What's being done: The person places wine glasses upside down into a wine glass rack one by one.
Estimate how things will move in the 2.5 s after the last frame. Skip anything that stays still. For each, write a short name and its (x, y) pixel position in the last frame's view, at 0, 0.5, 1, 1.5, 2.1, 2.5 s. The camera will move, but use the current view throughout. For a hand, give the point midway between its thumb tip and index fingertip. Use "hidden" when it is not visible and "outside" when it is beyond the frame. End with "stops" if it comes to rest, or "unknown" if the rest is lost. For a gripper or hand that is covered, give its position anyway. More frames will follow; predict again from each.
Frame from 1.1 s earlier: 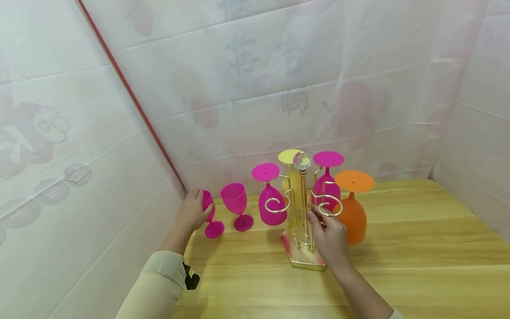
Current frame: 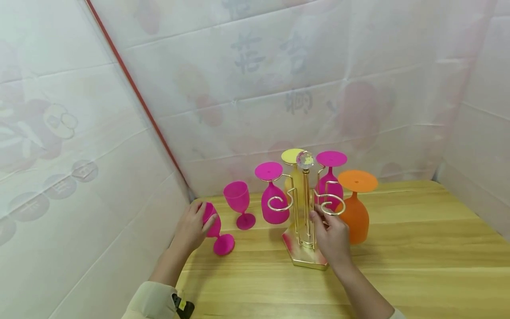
bright pink plastic wine glass: (213, 225) (229, 229) (244, 233) (262, 243) (259, 239) (260, 238)
left hand: (212, 211) (215, 210) (224, 216) (251, 215) (265, 221) (269, 223)
right hand: (316, 212) (316, 212) (316, 212) (317, 213) (318, 220) (296, 236)

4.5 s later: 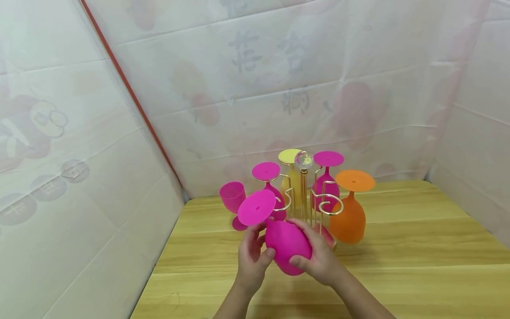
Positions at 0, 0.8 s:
bright pink plastic wine glass: (280, 237) (290, 241)
left hand: (275, 234) (290, 239)

